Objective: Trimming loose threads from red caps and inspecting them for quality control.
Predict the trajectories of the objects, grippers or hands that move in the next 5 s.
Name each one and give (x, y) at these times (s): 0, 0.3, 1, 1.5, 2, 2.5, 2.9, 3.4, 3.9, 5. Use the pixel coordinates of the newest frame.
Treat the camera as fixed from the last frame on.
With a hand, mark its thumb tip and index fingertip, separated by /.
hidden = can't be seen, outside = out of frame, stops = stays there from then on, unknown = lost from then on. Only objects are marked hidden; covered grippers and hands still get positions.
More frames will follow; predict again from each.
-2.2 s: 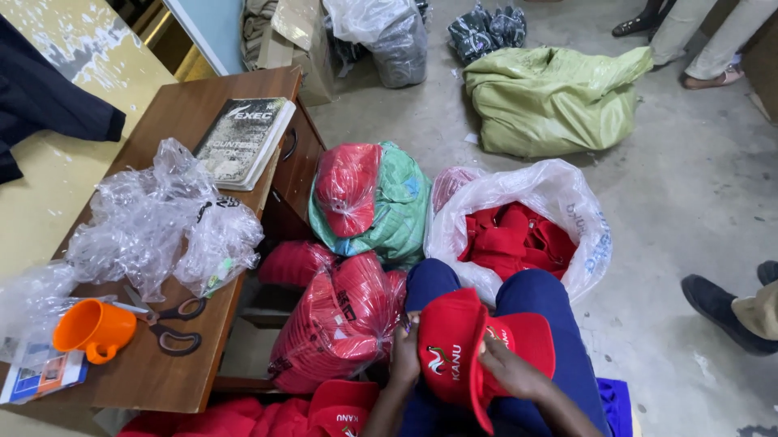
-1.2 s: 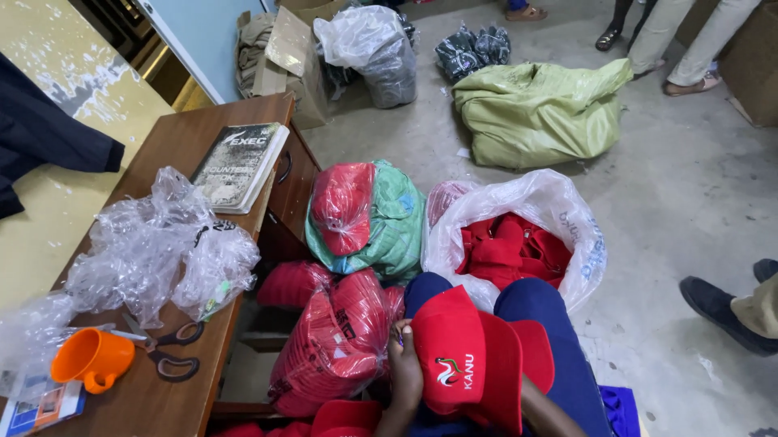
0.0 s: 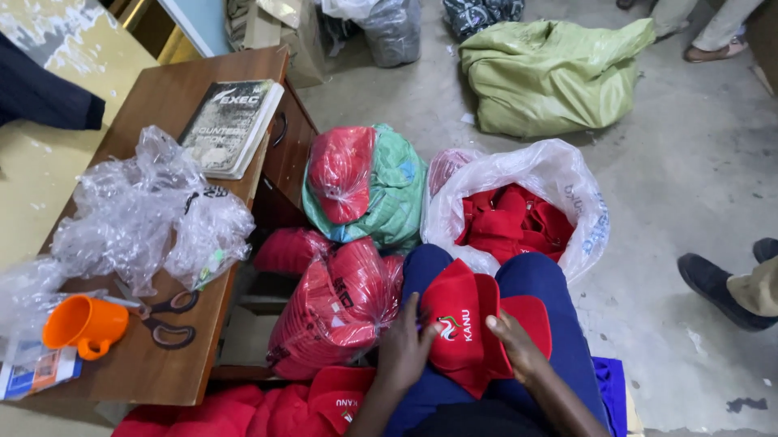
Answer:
small thread snips: (421, 319) (447, 334) (452, 332) (449, 328) (444, 324) (449, 330) (456, 332) (456, 330) (449, 329) (456, 339)
left hand: (434, 322)/(419, 296) (454, 344)/(450, 312) (456, 337)/(453, 311) (448, 336)/(450, 311) (452, 339)/(453, 316) (456, 345)/(456, 322) (458, 342)/(461, 324) (454, 339)/(459, 321) (457, 348)/(459, 327) (459, 347)/(461, 327)
right hand: (489, 318)/(469, 304) (480, 320)/(469, 304) (478, 319)/(464, 307) (477, 323)/(466, 309) (488, 313)/(479, 301) (488, 312)/(491, 301) (482, 311)/(475, 323) (491, 310)/(482, 302) (494, 305)/(469, 305) (488, 306)/(464, 303)

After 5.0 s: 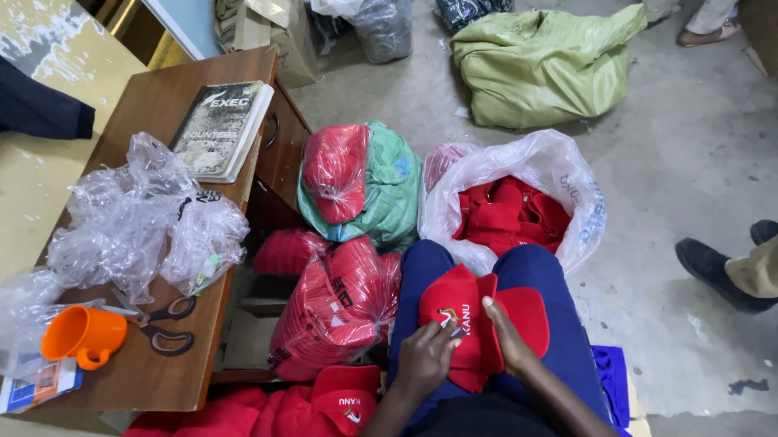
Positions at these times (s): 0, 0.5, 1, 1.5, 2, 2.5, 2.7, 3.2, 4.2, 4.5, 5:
small thread snips: (453, 331) (453, 331) (440, 329) (445, 330) (445, 329) (440, 328) (423, 328) stops
left hand: (457, 339)/(458, 320) (453, 336)/(455, 318) (441, 339)/(443, 318) (447, 339)/(448, 319) (445, 336)/(448, 319) (441, 334)/(442, 313) (429, 331)/(427, 309) (427, 336)/(430, 317) stops
right hand: (484, 297)/(460, 295) (485, 303)/(458, 302) (478, 305)/(454, 305) (478, 302)/(455, 306) (483, 303)/(459, 305) (489, 307)/(454, 309) (487, 316)/(453, 316) (482, 324)/(453, 306) (480, 330)/(454, 307) (488, 328)/(459, 309) (486, 332)/(459, 303)

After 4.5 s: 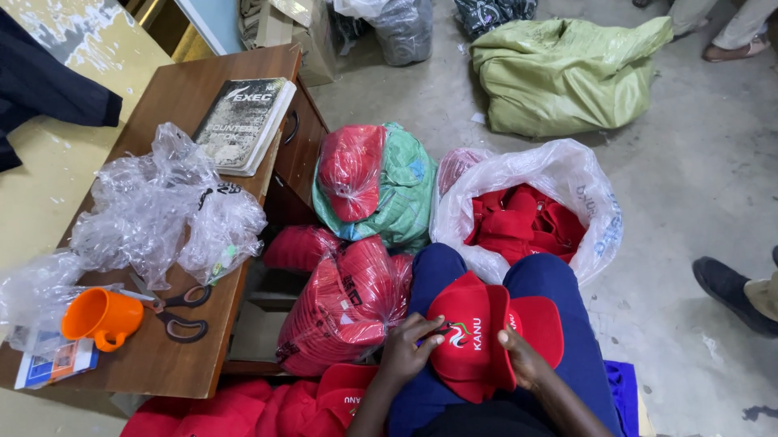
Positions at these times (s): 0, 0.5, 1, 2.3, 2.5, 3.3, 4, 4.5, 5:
red KANU cap: (470, 335) (471, 336) (474, 337) (469, 330) (473, 334) (454, 339) outside (215, 429) (215, 429)
red KANU cap: (534, 328) (534, 328) (534, 328) (534, 328) (534, 328) (534, 328) (534, 328) (502, 343) (480, 333)
small thread snips: (436, 330) (436, 331) (437, 331) (438, 384) hidden hidden hidden (446, 305) (427, 305)
left hand: (441, 337)/(442, 318) (440, 335)/(443, 320) (441, 335)/(447, 321) (454, 401)/(472, 402) (445, 322)/(453, 310) (429, 318)/(430, 291) (279, 373)/(280, 378) (445, 303)/(449, 299) (433, 298)/(441, 289)
right hand: (501, 334)/(471, 314) (500, 338)/(472, 307) (507, 339)/(470, 316) (507, 317)/(471, 322) (505, 321)/(476, 318) (496, 347)/(473, 328) (483, 363)/(462, 344) (536, 323)/(560, 325) (516, 326)/(489, 322)

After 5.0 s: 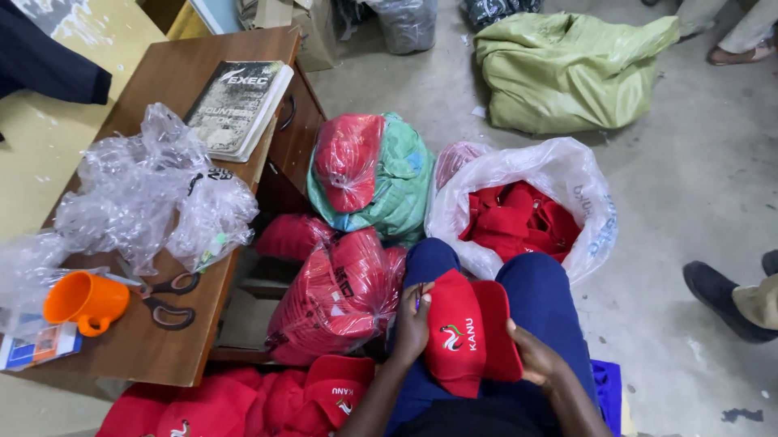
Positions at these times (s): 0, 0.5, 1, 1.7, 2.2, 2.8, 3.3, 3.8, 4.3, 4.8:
red KANU cap: (469, 330) (458, 321) (449, 321) (456, 317) (461, 312) stops
small thread snips: (418, 299) (425, 305) (440, 327) (389, 304) (428, 316) (449, 324) (449, 325) (448, 323) (444, 321) (451, 322)
left hand: (425, 292)/(432, 283) (430, 315)/(420, 289) (440, 337)/(440, 315) (402, 304)/(409, 292) (431, 325)/(431, 304) (449, 332)/(449, 313) (448, 331)/(448, 317) (450, 332)/(450, 314) (446, 329)/(449, 314) (451, 333)/(450, 313)
right hand: (506, 323)/(480, 317) (491, 324)/(472, 304) (485, 323)/(462, 309) (500, 318)/(476, 309) (516, 317)/(491, 298) (485, 341)/(469, 310) (482, 341)/(469, 316) (479, 341)/(469, 315) (480, 335)/(465, 306) (484, 333)/(465, 304)

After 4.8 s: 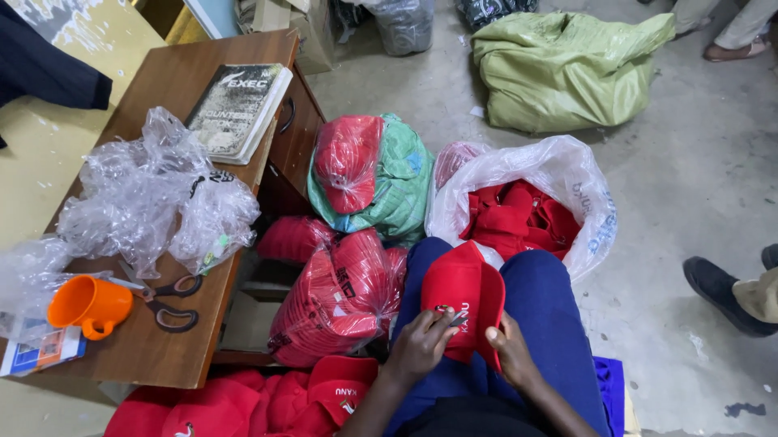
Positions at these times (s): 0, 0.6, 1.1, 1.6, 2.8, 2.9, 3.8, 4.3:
right hand: (489, 328)/(469, 300) (484, 333)/(471, 302) (494, 315)/(472, 296) (491, 314)/(474, 292) (490, 313)/(473, 293) (491, 312)/(472, 292) (498, 302)/(469, 301) (497, 303)/(477, 309)

